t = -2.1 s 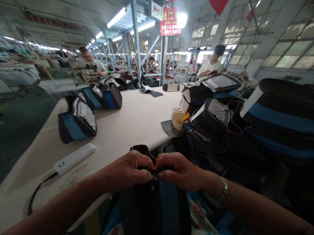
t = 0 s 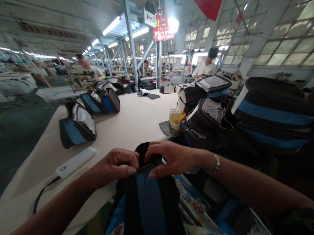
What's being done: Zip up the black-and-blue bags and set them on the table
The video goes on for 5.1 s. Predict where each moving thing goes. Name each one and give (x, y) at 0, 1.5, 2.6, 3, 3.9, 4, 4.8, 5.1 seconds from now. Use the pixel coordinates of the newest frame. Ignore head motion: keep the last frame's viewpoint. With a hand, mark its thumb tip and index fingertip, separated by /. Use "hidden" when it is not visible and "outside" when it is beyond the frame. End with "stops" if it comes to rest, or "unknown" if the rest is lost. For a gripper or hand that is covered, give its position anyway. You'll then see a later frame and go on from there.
black bag with blue stripe: (150, 193) (144, 205) (143, 203) (143, 202) (143, 207) (143, 208) (144, 209) (141, 211)
left hand: (138, 173)/(131, 178) (149, 193)/(141, 201) (145, 185)/(139, 199) (143, 186)/(137, 200) (141, 193)/(137, 204) (142, 193)/(140, 204) (146, 197)/(133, 212) (138, 185)/(125, 206)
right hand: (149, 184)/(148, 171) (151, 193)/(151, 184) (153, 182)/(150, 180) (151, 181)/(147, 178) (155, 189)/(149, 193) (156, 193)/(147, 195) (147, 198)/(157, 195) (148, 197)/(156, 194)

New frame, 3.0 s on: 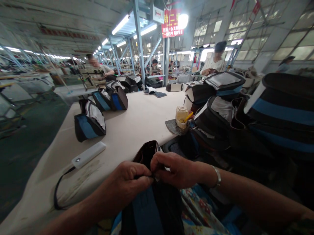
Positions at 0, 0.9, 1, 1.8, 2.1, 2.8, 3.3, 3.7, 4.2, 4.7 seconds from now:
black bag with blue stripe: (151, 195) (152, 199) (152, 200) (153, 201) (150, 202) (149, 204) (150, 202) (154, 198) (154, 195) (151, 197)
left hand: (151, 179)/(145, 192) (149, 186)/(145, 196) (151, 186)/(148, 196) (154, 190)/(142, 203) (147, 178)/(135, 196) (137, 181)/(130, 198) (131, 192)/(133, 195) (161, 186)/(152, 196) (160, 186)/(160, 189) (155, 191)/(149, 200)
right hand: (159, 176)/(156, 172) (163, 184)/(157, 186) (164, 187)/(156, 188) (155, 191)/(165, 189) (157, 190)/(164, 188) (152, 188)/(157, 188) (149, 180)/(153, 184) (163, 158)/(158, 158) (170, 180)/(164, 178) (168, 195)/(158, 185)

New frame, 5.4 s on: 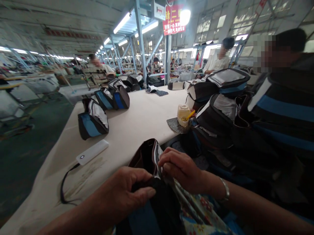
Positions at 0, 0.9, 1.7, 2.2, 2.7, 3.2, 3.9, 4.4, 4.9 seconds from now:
black bag with blue stripe: (150, 195) (152, 194) (155, 197) (152, 198) (154, 199) (156, 198) (156, 199) (157, 199) (153, 203)
left hand: (154, 192)/(152, 197) (156, 186)/(143, 197) (157, 179)/(146, 201) (158, 188)/(148, 204) (151, 189)/(143, 204) (152, 192)/(147, 203) (148, 190)/(140, 204) (147, 190)/(142, 202) (155, 187)/(144, 203)
right hand: (165, 174)/(161, 171) (160, 177)/(161, 176) (168, 190)/(163, 187) (171, 208)/(157, 195) (165, 190)/(156, 188) (163, 186)/(163, 188) (156, 191)/(155, 184) (159, 187)/(160, 186) (166, 196)/(163, 196)

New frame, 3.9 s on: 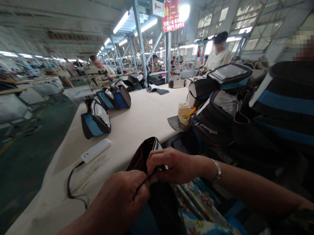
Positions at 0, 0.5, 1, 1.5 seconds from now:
black bag with blue stripe: (153, 193) (155, 192) (150, 196) (153, 200)
left hand: (146, 184)/(139, 197) (145, 184)/(141, 195) (152, 181)/(142, 196) (154, 184)/(144, 198)
right hand: (153, 185)/(152, 178) (156, 181)/(158, 181) (163, 189)/(161, 189) (147, 188)/(147, 177)

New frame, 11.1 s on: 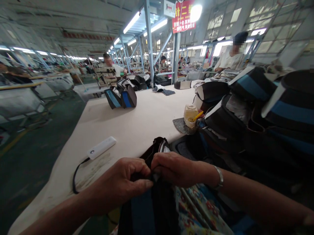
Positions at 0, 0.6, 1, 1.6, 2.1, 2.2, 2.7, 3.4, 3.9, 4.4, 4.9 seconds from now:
black bag with blue stripe: (150, 193) (150, 197) (151, 196) (152, 196) (152, 196) (153, 197) (152, 195) (151, 195) (149, 196) (148, 201) (151, 193)
left hand: (151, 184)/(146, 187) (153, 191)/(146, 191) (152, 189)/(146, 190) (149, 190)/(147, 191) (149, 190)/(149, 190) (150, 190)/(149, 191) (152, 185)/(148, 190) (145, 181)/(141, 191) (145, 180)/(143, 188) (155, 186)/(143, 200) (146, 188)/(143, 198)
right hand: (158, 173)/(155, 174) (158, 194)/(156, 179) (158, 186)/(158, 178) (164, 186)/(159, 177) (163, 192)/(159, 178) (163, 189)/(159, 178) (164, 183)/(160, 178) (154, 182)/(157, 176) (161, 181)/(158, 182) (163, 188)/(157, 187) (155, 192)/(161, 190)

